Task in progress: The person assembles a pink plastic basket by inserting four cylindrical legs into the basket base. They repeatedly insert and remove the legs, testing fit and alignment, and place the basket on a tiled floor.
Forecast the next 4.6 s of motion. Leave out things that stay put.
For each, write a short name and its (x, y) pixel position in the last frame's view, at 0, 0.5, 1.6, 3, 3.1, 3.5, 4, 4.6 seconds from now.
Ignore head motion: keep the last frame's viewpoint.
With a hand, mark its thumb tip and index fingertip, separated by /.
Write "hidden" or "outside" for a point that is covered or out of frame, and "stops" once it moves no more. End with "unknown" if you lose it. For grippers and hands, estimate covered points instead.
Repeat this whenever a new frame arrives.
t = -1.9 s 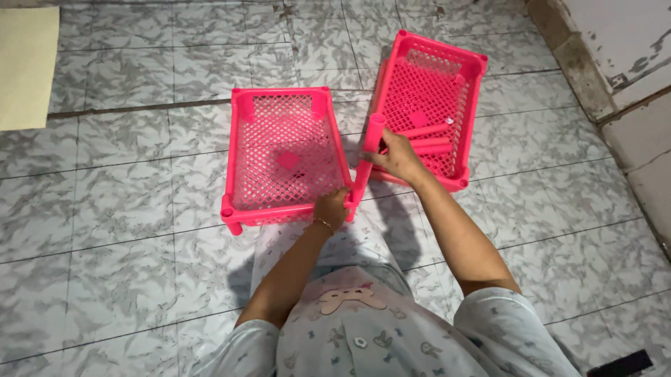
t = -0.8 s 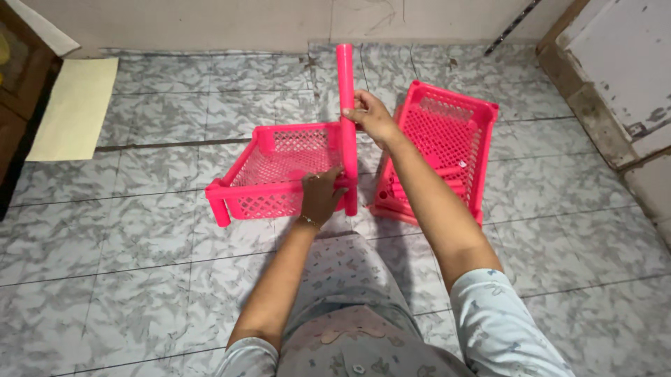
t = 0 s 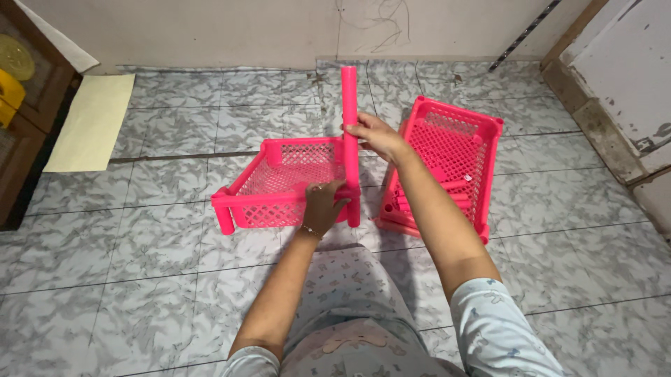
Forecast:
right hand: (350, 129)/(347, 123) (348, 133)/(346, 124) (356, 135)/(351, 128) (347, 146)/(349, 135) (352, 146)/(351, 135) stops

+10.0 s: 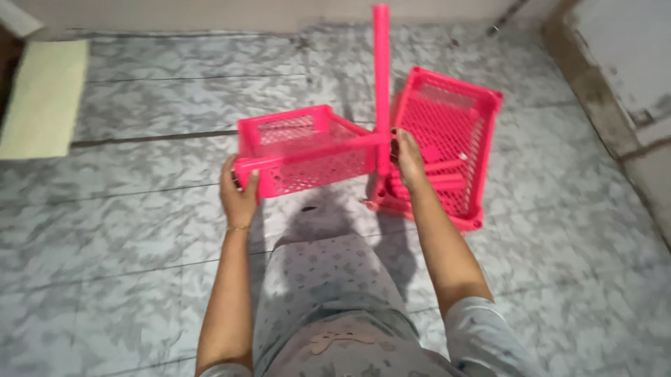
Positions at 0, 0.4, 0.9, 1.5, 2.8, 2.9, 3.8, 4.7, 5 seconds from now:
pink plastic mesh basket: (306, 153) (320, 143) (316, 147) (330, 147) (321, 163) stops
pink cylindrical leg: (382, 69) (390, 55) (369, 51) (412, 60) (445, 136) (447, 138) (450, 142) stops
pink cylindrical leg: (437, 186) (437, 186) (438, 186) (471, 152) (340, 118) (341, 119) (339, 126) stops
left hand: (256, 173)/(236, 158) (269, 167)/(249, 153) (259, 179)/(240, 167) (283, 178)/(269, 164) (323, 185)/(319, 171) stops
right hand: (401, 134)/(391, 133) (444, 175)/(442, 178) (439, 176)/(442, 188) (485, 145)/(481, 146) (335, 116)/(342, 107) (337, 116)/(344, 107) (330, 126)/(334, 116) (343, 123)/(342, 113) (342, 122)/(343, 114)

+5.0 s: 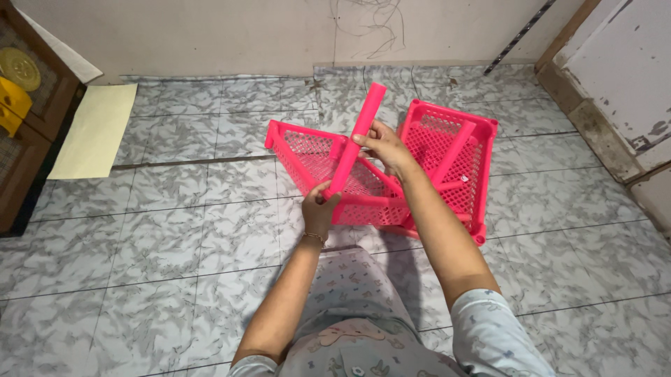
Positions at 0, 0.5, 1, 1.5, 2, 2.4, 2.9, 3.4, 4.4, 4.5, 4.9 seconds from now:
pink plastic mesh basket: (338, 178) (337, 179) (337, 178) (337, 177) (337, 177) (338, 177) (339, 177) (339, 177) (336, 175) (333, 176) (305, 176)
pink cylindrical leg: (452, 156) (452, 157) (452, 156) (452, 155) (452, 156) (453, 157) (453, 156) (452, 157) (444, 147) (443, 151) (421, 146)
pink cylindrical leg: (355, 140) (355, 141) (355, 141) (355, 139) (357, 139) (357, 140) (356, 138) (355, 138) (349, 137) (359, 142) (382, 159)
left hand: (340, 194)/(333, 183) (339, 194)/(332, 186) (339, 194)/(332, 186) (338, 193)/(331, 185) (339, 193)/(332, 185) (339, 193)/(332, 185) (340, 193)/(332, 185) (339, 193)/(331, 185) (339, 197)/(331, 190) (345, 201)/(335, 192) (348, 224)/(338, 205)
right hand: (355, 137)/(356, 131) (358, 137)/(358, 128) (362, 137)/(357, 129) (355, 141)/(351, 132) (350, 143)/(350, 133) (355, 144)/(351, 133) (352, 144)/(351, 134) (347, 144)/(351, 137) (397, 196)/(384, 208) (394, 192)/(378, 202) (382, 194)/(364, 200)

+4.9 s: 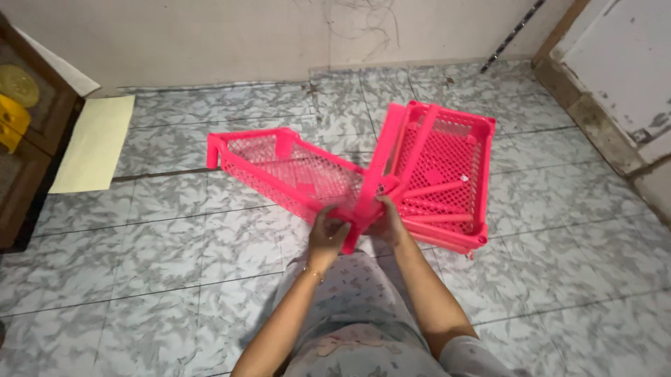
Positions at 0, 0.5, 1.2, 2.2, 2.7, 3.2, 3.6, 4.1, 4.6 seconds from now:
pink plastic mesh basket: (302, 181) (291, 175) (272, 168) (314, 189) (313, 203) (317, 206) (320, 199) (315, 201) (313, 203)
pink cylindrical leg: (417, 148) (414, 94) (333, 66) (287, 85) (276, 112) (270, 110) (275, 106) (274, 112) (272, 121)
pink cylindrical leg: (379, 162) (436, 181) (410, 120) (378, 91) (358, 114) (356, 111) (358, 106) (355, 110) (352, 114)
pink cylindrical leg: (437, 218) (437, 218) (437, 218) (437, 218) (437, 218) (437, 211) (443, 208) (427, 183) (377, 198)
left hand: (346, 228)/(335, 210) (246, 189)/(242, 193) (285, 197)/(260, 214) (287, 226)/(290, 233) (300, 254)/(300, 253) (302, 272)/(305, 274) (352, 278)/(348, 271) (371, 264)/(366, 247) (372, 253)/(366, 240)
right hand: (380, 197)/(362, 203) (397, 180)/(381, 180) (336, 190)/(318, 197) (376, 178)/(369, 180) (406, 201)/(403, 198) (446, 199)/(451, 199) (449, 197)/(453, 193) (431, 179)/(441, 166) (377, 199)/(378, 186)

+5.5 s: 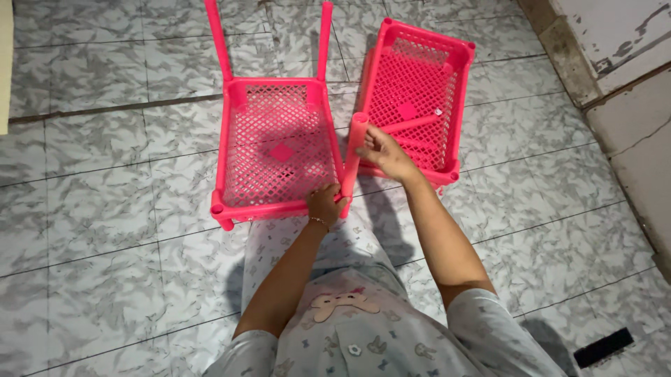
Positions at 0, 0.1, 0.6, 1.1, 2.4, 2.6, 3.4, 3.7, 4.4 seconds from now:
left hand: (349, 199)/(340, 188) (348, 200)/(340, 192) (347, 200)/(339, 188) (346, 202)/(338, 190) (345, 202)/(337, 190) (345, 202)/(337, 190) (345, 202)/(336, 190) (345, 202)/(336, 189) (222, 189)/(207, 179)
right hand: (357, 153)/(356, 129) (352, 153)/(352, 134) (345, 152)/(348, 132) (346, 156)/(350, 135) (341, 157)/(349, 131) (352, 159)/(346, 140) (349, 160)/(345, 145) (348, 159)/(350, 145) (336, 198)/(345, 175)

